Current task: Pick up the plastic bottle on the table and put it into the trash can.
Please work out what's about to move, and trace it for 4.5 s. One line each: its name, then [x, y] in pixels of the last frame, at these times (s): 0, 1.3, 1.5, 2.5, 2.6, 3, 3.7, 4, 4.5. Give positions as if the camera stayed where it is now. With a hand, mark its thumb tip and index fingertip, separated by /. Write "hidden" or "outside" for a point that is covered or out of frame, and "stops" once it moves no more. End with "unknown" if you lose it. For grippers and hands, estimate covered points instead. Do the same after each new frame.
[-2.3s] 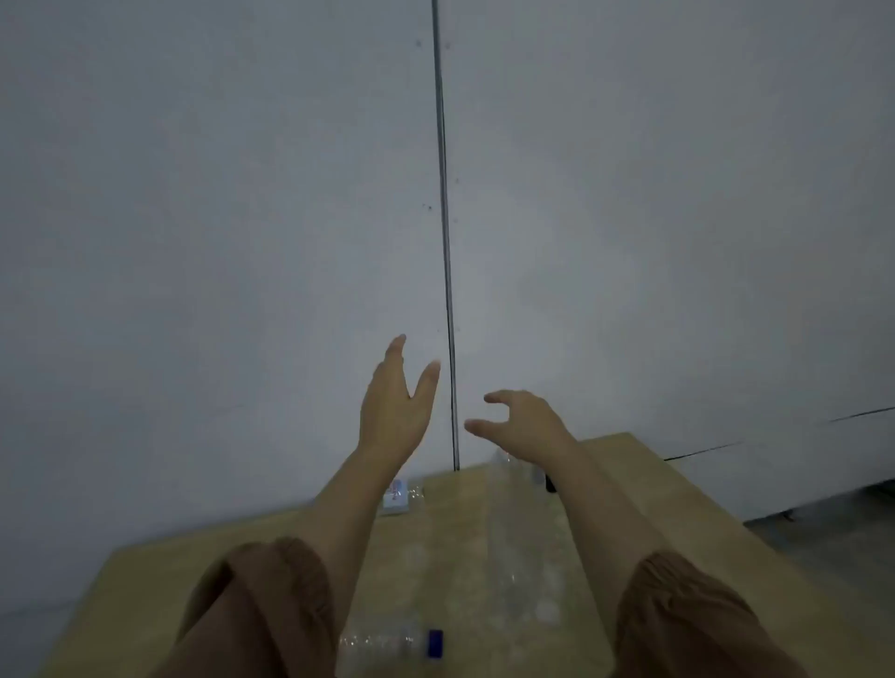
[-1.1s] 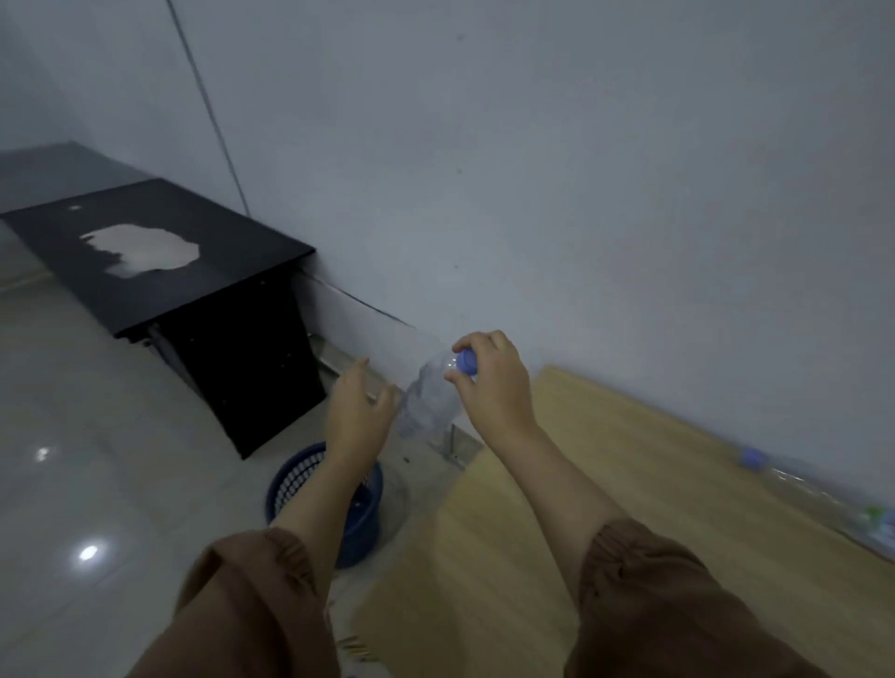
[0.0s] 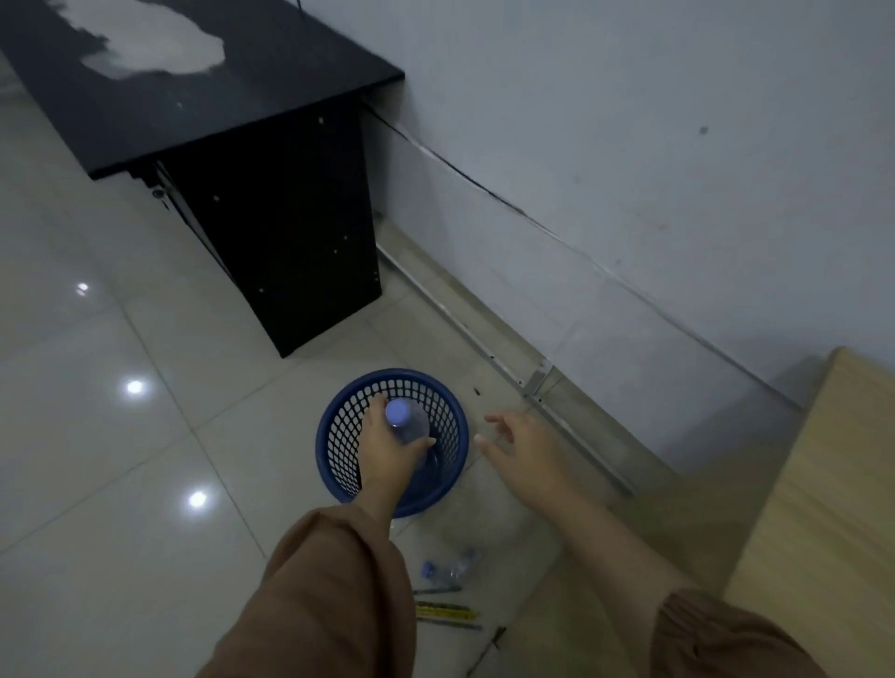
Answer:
large clear bottle with light blue cap: [408, 428] [407, 480] stops
clear bottle with dark blue cap: outside outside outside outside outside [521, 473] [443, 419] [394, 454] [394, 454]
left hand: [437, 439]/[401, 406] outside/[832, 462] outside outside [852, 583]/[783, 541] [436, 392]/[420, 380] [389, 390]/[378, 375] [421, 390]/[411, 375] [707, 391]/[683, 360]
right hand: [475, 432]/[483, 414] outside outside outside outside [517, 453]/[524, 470] [443, 433]/[460, 434] [468, 431]/[472, 429] [767, 420]/[767, 398]

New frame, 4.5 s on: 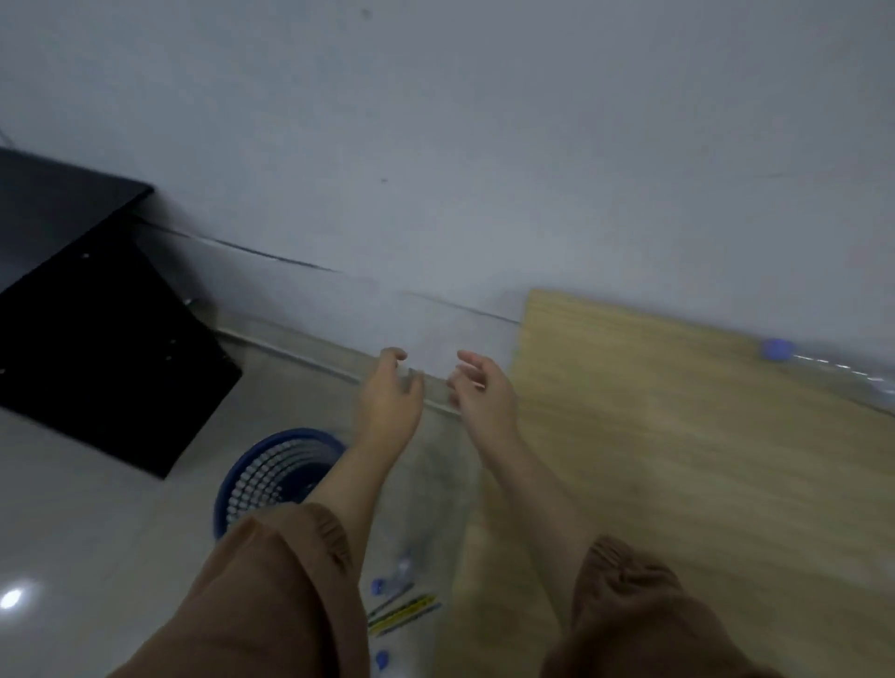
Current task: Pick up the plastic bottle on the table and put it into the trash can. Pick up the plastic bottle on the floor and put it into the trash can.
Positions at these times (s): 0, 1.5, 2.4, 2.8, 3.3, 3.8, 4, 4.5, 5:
clear bottle with green and white label: [842, 375] [691, 372] [330, 469] [340, 498] [332, 500] stops
left hand: [416, 371]/[403, 356] [741, 387]/[752, 327] [197, 421]/[168, 413] [215, 455]/[199, 451] [259, 466]/[247, 461] [301, 517]/[285, 496] [315, 578]/[297, 547] [297, 671]/[300, 651] [297, 673]/outside
right hand: [455, 373]/[457, 357] [792, 418]/[821, 336] [274, 472]/[287, 480] [281, 483]/[298, 490] [307, 482]/[320, 486] [328, 500]/[333, 509] [340, 539]/[345, 542] [342, 659]/[349, 657] [332, 668]/[345, 658]

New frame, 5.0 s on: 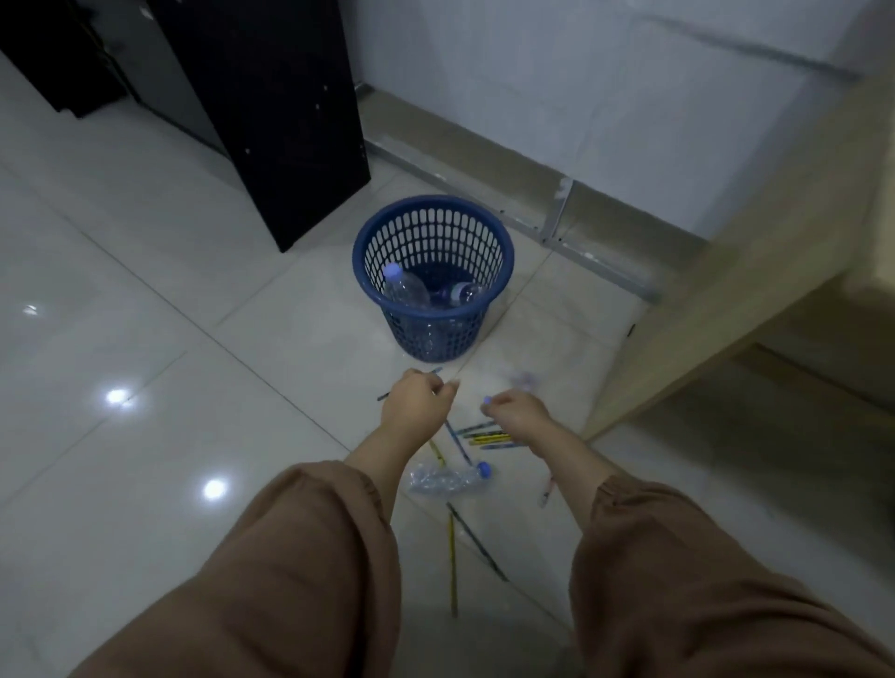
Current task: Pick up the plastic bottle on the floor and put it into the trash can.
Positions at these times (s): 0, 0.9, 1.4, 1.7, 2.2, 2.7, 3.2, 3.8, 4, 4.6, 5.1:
crushed clear bottle with blue cap: [447, 479] [441, 478] [461, 357] [495, 276] [435, 311] stops
small crumpled bottle with light blue cap: [515, 387] [515, 387] [515, 387] [515, 387] [515, 387] [515, 387] [514, 392] [531, 284] [483, 277] hidden hidden
left hand: [452, 380]/[442, 404] [456, 382]/[451, 393] [430, 331]/[420, 347] [413, 317]/[410, 328] [473, 349]/[459, 358] [496, 393]/[484, 391] [493, 412]/[492, 398] [528, 321]/[518, 310] [486, 284]/[472, 293] [501, 309]/[484, 302] [513, 440]/[503, 445]
right hand: [478, 404]/[486, 408] [463, 460]/[471, 468] [476, 360]/[479, 363] [506, 310]/[514, 305] [498, 319]/[503, 298] [520, 355]/[529, 340] [531, 368]/[537, 357] [554, 335]/[554, 330] [534, 334]/[534, 331] [527, 338]/[526, 338] [545, 455]/[565, 453]

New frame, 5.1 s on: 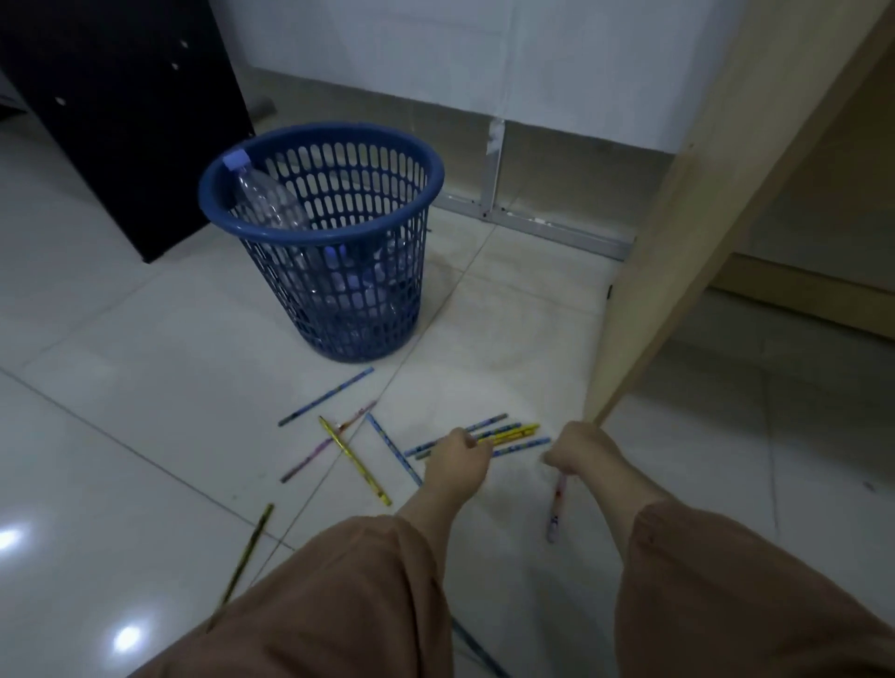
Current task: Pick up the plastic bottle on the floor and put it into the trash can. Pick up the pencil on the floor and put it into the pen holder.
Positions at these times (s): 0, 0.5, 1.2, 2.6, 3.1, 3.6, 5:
bunch of colorful pencils: [492, 439] [492, 439] [480, 450] [401, 416] [348, 449] [355, 458] [226, 481]
left hand: [489, 436]/[476, 451] [454, 443]/[447, 458] [416, 427]/[413, 442] [395, 375]/[416, 394] [361, 388]/[360, 419] [373, 394]/[362, 430] [225, 429]/[226, 474]
right hand: [543, 454]/[570, 447] [573, 459]/[579, 456] [475, 468]/[477, 433] [426, 423]/[439, 445] [461, 438]/[469, 434] [462, 425]/[469, 428] [272, 604]/[290, 569]

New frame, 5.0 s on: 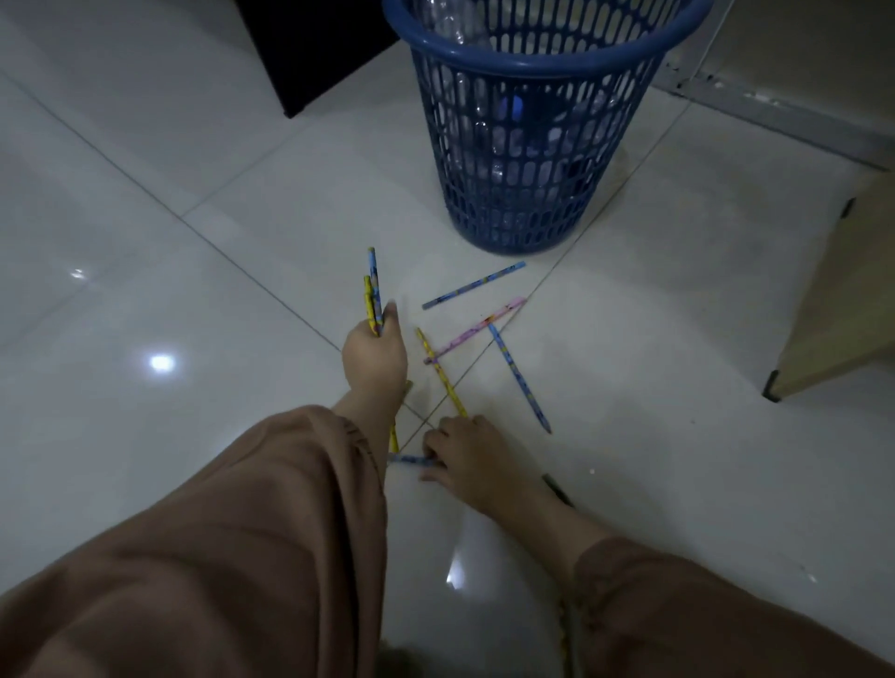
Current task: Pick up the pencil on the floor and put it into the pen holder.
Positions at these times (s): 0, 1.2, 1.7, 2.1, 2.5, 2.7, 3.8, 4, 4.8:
bunch of colorful pencils: [382, 352] [439, 370] [500, 377] [498, 379] [503, 390] [504, 391] [453, 367] [478, 351] [474, 334]
left hand: [386, 301]/[386, 345] [470, 339]/[465, 347] [525, 348]/[531, 358] [513, 349]/[520, 365] [524, 358]/[526, 373] [525, 359]/[526, 376] [489, 328]/[471, 348] [508, 311]/[504, 336] [492, 297]/[496, 311]
right hand: [418, 475]/[432, 447] [512, 347]/[503, 357] [508, 379]/[523, 399] [565, 521]/[585, 487] [569, 466]/[576, 475] [542, 481]/[567, 483] [520, 375]/[529, 385] [510, 370]/[517, 390] [531, 266]/[514, 304]

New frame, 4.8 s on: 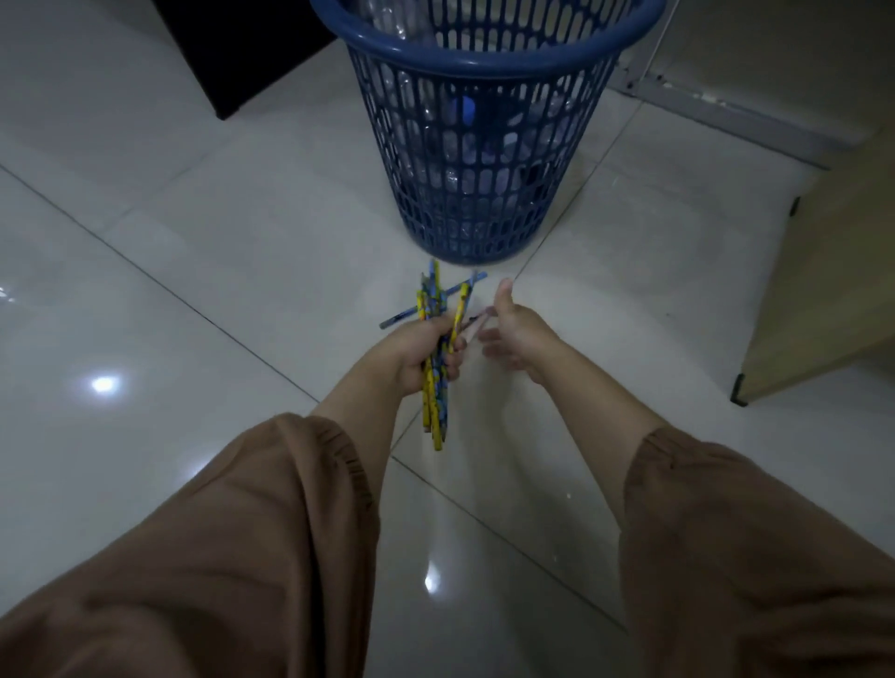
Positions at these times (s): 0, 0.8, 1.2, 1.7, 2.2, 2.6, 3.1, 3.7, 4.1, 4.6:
bunch of colorful pencils: [436, 356] [397, 317] [427, 354] [504, 333] [607, 193] outside hidden hidden hidden hidden
left hand: [453, 315]/[459, 332] [411, 267]/[418, 292] [457, 305]/[444, 329] [547, 285]/[534, 312] [646, 113]/[647, 143] unknown
right hand: [493, 280]/[477, 319] [453, 314]/[455, 298] [510, 324]/[508, 328] [531, 294]/[526, 344] [732, 59]/[659, 178] outside unknown

